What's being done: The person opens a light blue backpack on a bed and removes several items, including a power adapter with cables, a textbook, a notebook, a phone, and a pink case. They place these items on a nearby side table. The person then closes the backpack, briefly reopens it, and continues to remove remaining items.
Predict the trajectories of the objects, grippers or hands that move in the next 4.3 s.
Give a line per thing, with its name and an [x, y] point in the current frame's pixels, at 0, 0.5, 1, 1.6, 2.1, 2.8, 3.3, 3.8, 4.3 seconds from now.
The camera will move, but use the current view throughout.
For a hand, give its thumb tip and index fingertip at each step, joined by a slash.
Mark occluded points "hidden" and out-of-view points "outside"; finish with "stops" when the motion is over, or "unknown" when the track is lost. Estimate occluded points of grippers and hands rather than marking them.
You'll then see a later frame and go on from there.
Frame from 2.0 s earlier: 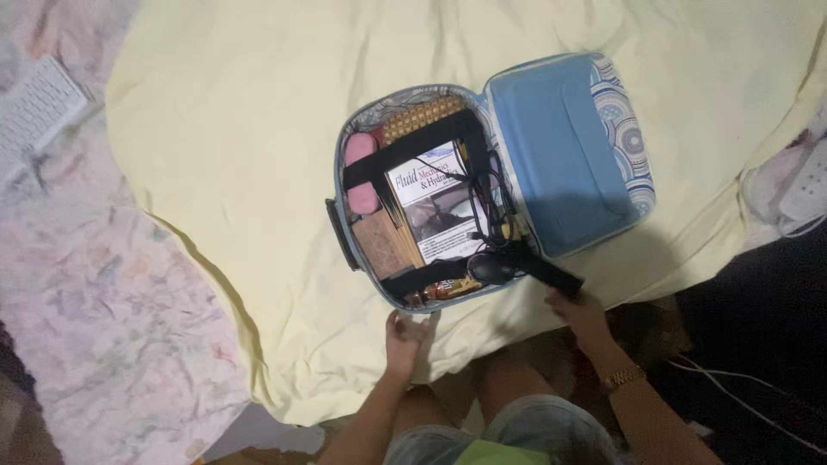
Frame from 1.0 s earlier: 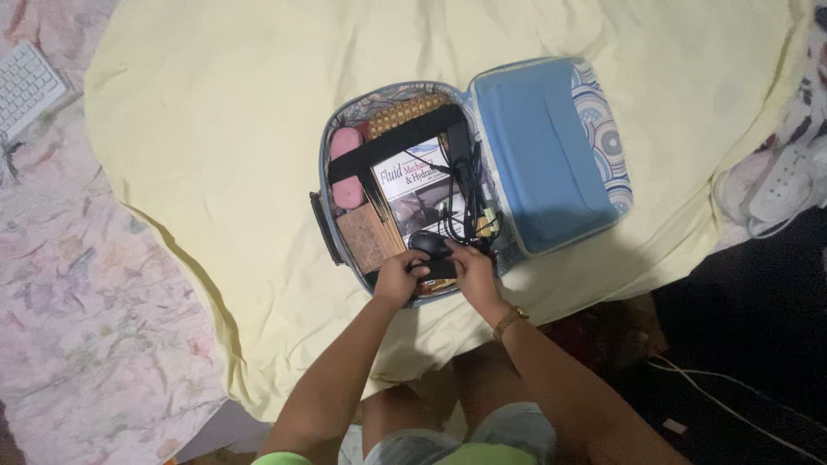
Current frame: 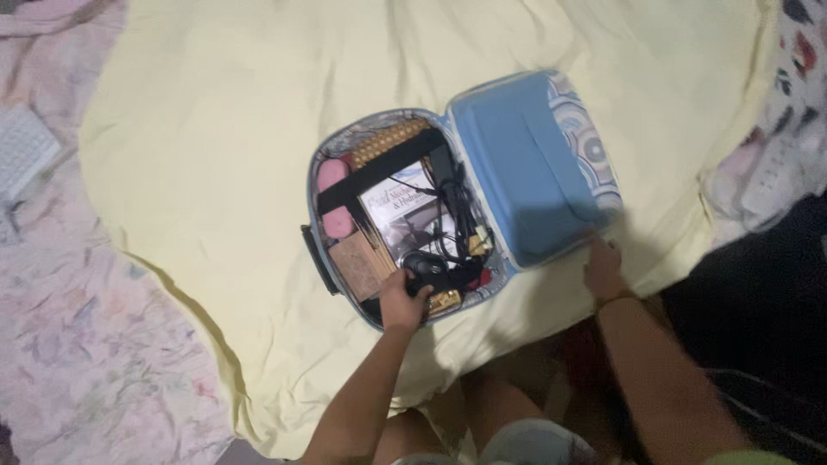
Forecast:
light blue zippered backpack case: [420, 211] [415, 210] [413, 213] [382, 228] [394, 226] [403, 229] stops
left hand: [430, 289]/[411, 278] [392, 313]/[346, 292] [375, 308]/[357, 291] [352, 308]/[370, 293] [359, 299]/[355, 300] [367, 312]/[368, 312] [366, 309]/[371, 310] [366, 308]/[375, 314] [371, 309]/[376, 314]
right hand: [579, 237]/[602, 218] [582, 214]/[594, 202] [625, 227]/[627, 224] [444, 319]/[440, 279] [403, 335]/[377, 295] [523, 292]/[541, 263] [516, 276]/[513, 260] [513, 294]/[522, 299] [415, 350]/[422, 355]

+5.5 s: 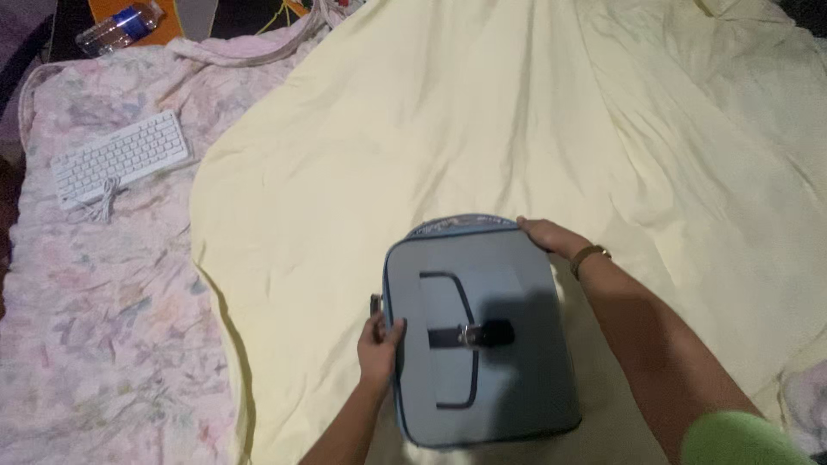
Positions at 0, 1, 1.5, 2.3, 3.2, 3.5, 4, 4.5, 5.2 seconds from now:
left hand: [399, 323]/[383, 315] [427, 261]/[409, 237] [449, 268]/[437, 240] [484, 266]/[477, 238] [399, 267]/[394, 246] [390, 366]/[373, 336] [387, 434]/[393, 422] outside/[393, 448] [406, 436]/[402, 424]
right hand: [518, 220]/[518, 232] [542, 258]/[543, 268] [541, 253]/[547, 270] [511, 239]/[517, 241] [391, 258]/[400, 257] [383, 288]/[385, 288] [392, 394]/[397, 393] [419, 456]/[419, 448] [433, 449]/[432, 440]

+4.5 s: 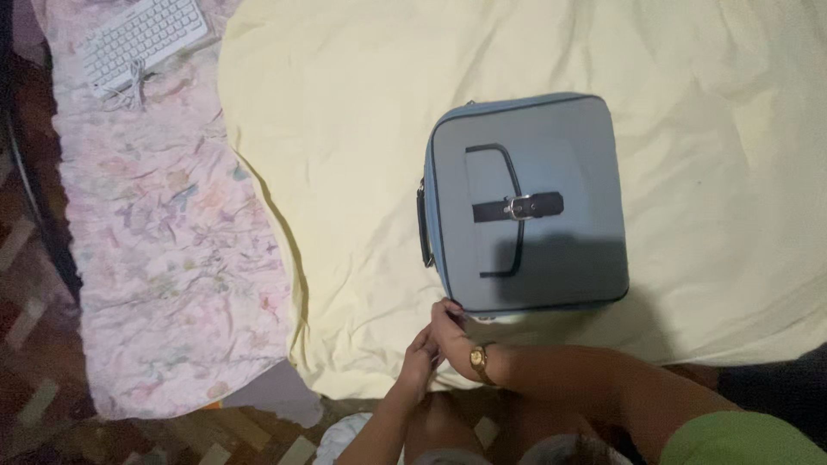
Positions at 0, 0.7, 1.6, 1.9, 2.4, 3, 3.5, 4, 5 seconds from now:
light blue zippered backpack case: [525, 204] [524, 206] [521, 221] [522, 223] [526, 214] [515, 203] [492, 189] [484, 186] [480, 173]
left hand: [436, 337]/[440, 323] [454, 311]/[448, 303] [456, 245]/[434, 245] [457, 244]/[440, 249] [430, 258]/[425, 255] [424, 244]/[417, 240] [421, 225]/[408, 230] [418, 219]/[410, 223] [435, 257]/[414, 250]
right hand: [466, 328]/[466, 322] [481, 321]/[479, 314] [601, 191]/[591, 205] [605, 196]/[596, 201] [644, 188]/[619, 193] [624, 166]/[608, 171] [570, 156]/[568, 154] [561, 156]/[559, 161] [561, 243]/[581, 206]

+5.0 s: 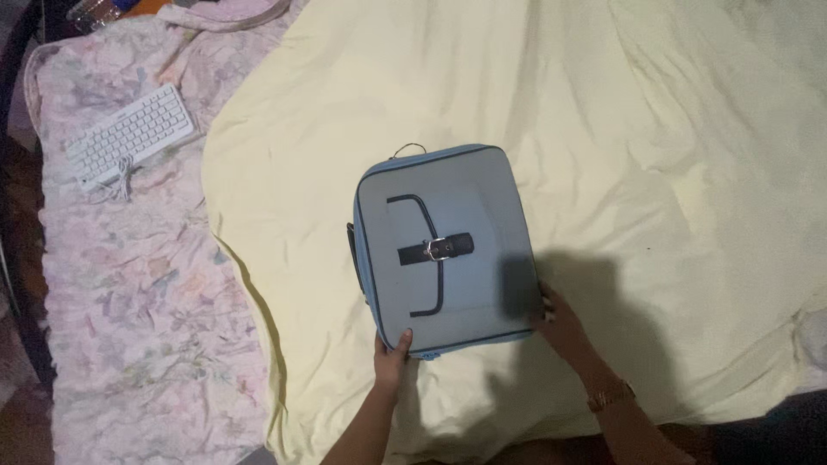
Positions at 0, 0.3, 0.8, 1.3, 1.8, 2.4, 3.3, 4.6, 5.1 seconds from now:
left hand: [408, 332]/[389, 322] [413, 336]/[400, 327] [431, 368]/[412, 339] [426, 379]/[423, 344] [436, 381]/[429, 346] [412, 334]/[391, 327] [396, 327]/[387, 331] [391, 318]/[379, 321] [392, 314]/[380, 315]
right hand: [524, 315]/[540, 278] [504, 351]/[510, 330] [440, 347]/[445, 346] [428, 357]/[436, 354] [432, 368]/[422, 360] [370, 288]/[362, 286] [422, 153]/[430, 153] [528, 249]/[528, 240] [425, 348]/[439, 344]

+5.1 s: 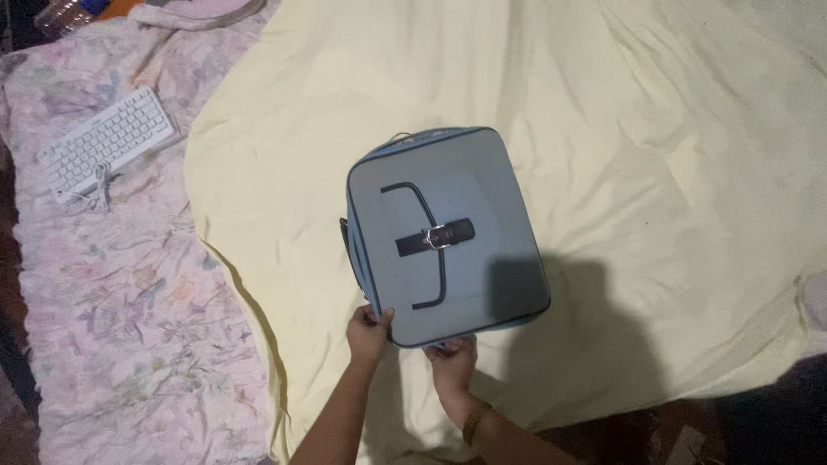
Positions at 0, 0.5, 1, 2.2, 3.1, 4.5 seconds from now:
left hand: [391, 311]/[379, 313] [387, 310]/[376, 310] [382, 314]/[369, 316] [387, 332]/[381, 339] [402, 334]/[395, 340] [404, 342]/[379, 324]
right hand: [427, 343]/[442, 337] [438, 354]/[444, 354] [527, 335]/[527, 334] [431, 368]/[406, 319] [444, 348]/[414, 321] [685, 279]/[686, 289]

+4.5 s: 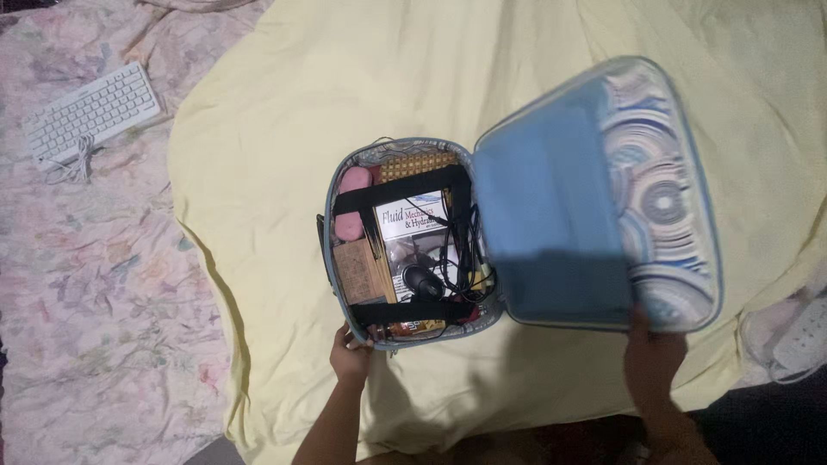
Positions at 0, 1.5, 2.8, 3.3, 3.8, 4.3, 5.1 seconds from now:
left hand: [372, 340]/[350, 321] [368, 335]/[345, 322] [373, 340]/[355, 320] [378, 343]/[368, 331] [362, 338]/[364, 329] [381, 348]/[372, 343] [442, 345]/[435, 311]
right hand: [636, 312]/[638, 321] [577, 299]/[590, 295] [457, 238]/[475, 222] [403, 183]/[420, 179] [357, 194]/[361, 193] [250, 264]/[260, 243] [458, 353]/[458, 327]

